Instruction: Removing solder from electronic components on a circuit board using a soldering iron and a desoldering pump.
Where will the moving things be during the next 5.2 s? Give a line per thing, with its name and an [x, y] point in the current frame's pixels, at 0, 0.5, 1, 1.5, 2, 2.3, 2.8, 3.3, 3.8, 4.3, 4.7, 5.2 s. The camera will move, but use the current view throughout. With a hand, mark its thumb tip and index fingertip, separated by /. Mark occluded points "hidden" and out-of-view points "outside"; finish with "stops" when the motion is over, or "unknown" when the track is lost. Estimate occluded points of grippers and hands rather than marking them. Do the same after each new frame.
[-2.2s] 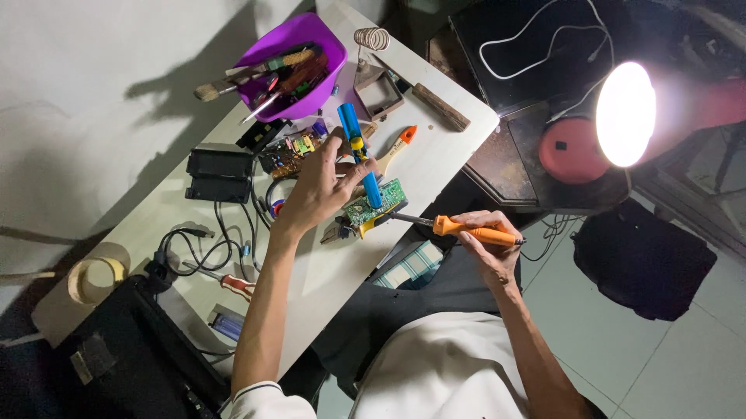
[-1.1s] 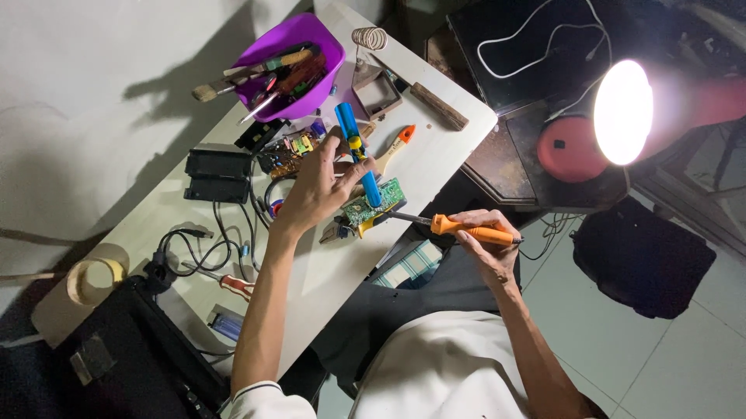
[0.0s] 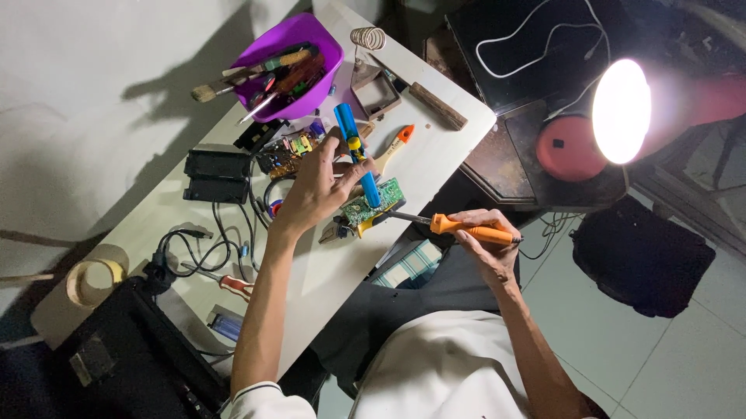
blue desoldering pump: [358, 156] [356, 155] [357, 157] [362, 158] [349, 151] [359, 157] [366, 161] [365, 165] [346, 157] [335, 166] [333, 171] [333, 159]
left hand: [361, 169]/[351, 148] [360, 168]/[350, 148] [359, 171]/[350, 149] [362, 166]/[354, 147] [351, 165]/[343, 148] [369, 168]/[360, 148] [375, 173]/[361, 154] [376, 173]/[370, 154] [361, 167]/[363, 145] [279, 136]/[331, 185] [289, 135]/[327, 187] [306, 141]/[335, 141]
right hand: [454, 232]/[464, 224] [454, 231]/[466, 225] [452, 235]/[461, 228] [452, 237]/[461, 229] [452, 238]/[464, 231] [452, 237]/[462, 230] [453, 238]/[463, 231] [451, 239]/[462, 232] [461, 234]/[471, 226] [468, 231]/[481, 226] [466, 231]/[478, 225] [458, 232]/[466, 223]

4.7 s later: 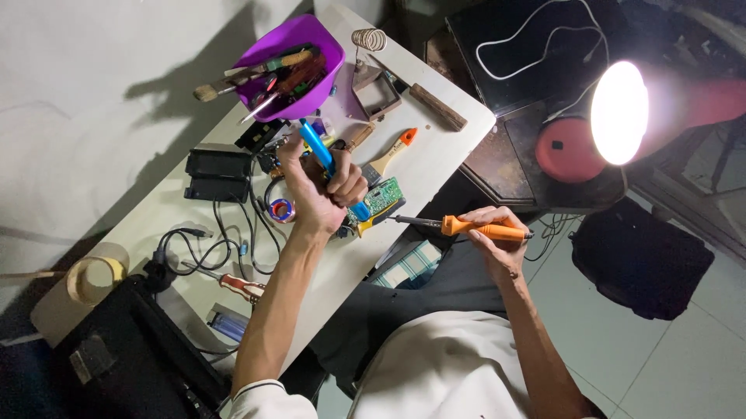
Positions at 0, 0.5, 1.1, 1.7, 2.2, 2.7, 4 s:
blue desoldering pump: [335, 170] [334, 158] [357, 143] [349, 152] [353, 154] [354, 155] [345, 170]
left hand: [291, 133]/[328, 186] [308, 140]/[337, 140] [367, 145]/[360, 119] [351, 159]/[335, 136] [360, 159]/[345, 136] [363, 158]/[349, 134] [303, 133]/[342, 185]
right hand: [466, 230]/[478, 225] [458, 232]/[466, 223] [454, 233]/[457, 223] [450, 235]/[454, 226] [449, 236]/[453, 227] [451, 237]/[454, 229] [472, 226]/[476, 217]

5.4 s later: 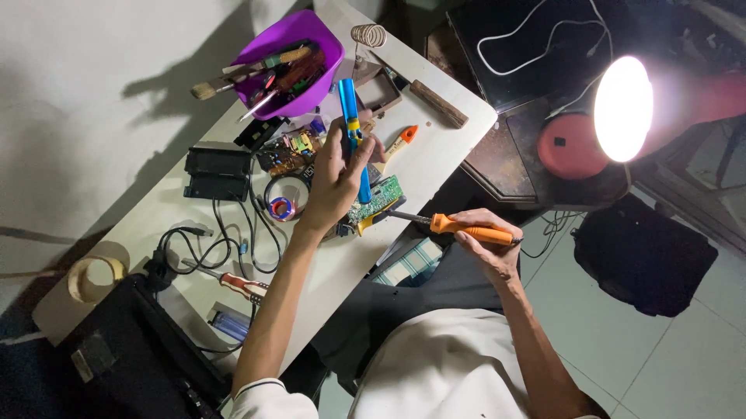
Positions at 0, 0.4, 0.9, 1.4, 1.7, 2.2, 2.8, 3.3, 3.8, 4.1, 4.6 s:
blue desoldering pump: [356, 141] [349, 147] [341, 158] [341, 266] [353, 270] [353, 270] [355, 271] [354, 268] [356, 267] [359, 272] [320, 281]
orange-handled soldering iron: [452, 226] [453, 224] [450, 222] [457, 222] [458, 221] [459, 220] [457, 222] [457, 222] [456, 222] [455, 223] [478, 216]
left hand: [371, 142]/[370, 115] [352, 164]/[346, 144] [357, 176]/[347, 160] [353, 262]/[338, 256] [369, 264]/[354, 261] [371, 265]/[353, 262] [371, 266]/[354, 264] [370, 265]/[353, 263] [372, 263]/[356, 262] [373, 267]/[362, 266] [319, 276]/[299, 258]
right hand: [453, 233]/[457, 223] [453, 230]/[458, 221] [451, 227]/[454, 219] [460, 222]/[460, 217] [459, 219]/[459, 216] [463, 221]/[463, 216] [460, 223]/[460, 218] [461, 223]/[461, 217] [459, 221]/[459, 216] [457, 221]/[459, 217] [493, 213]/[488, 210]

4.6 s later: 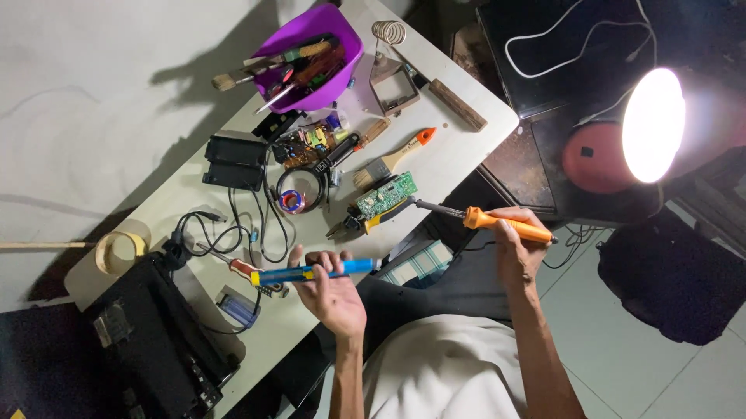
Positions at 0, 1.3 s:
blue desoldering pump: [317, 272] [324, 244]
left hand: [317, 268]/[299, 248] [294, 247]/[312, 230]
right hand: [501, 219]/[496, 216] [480, 220]/[480, 215]

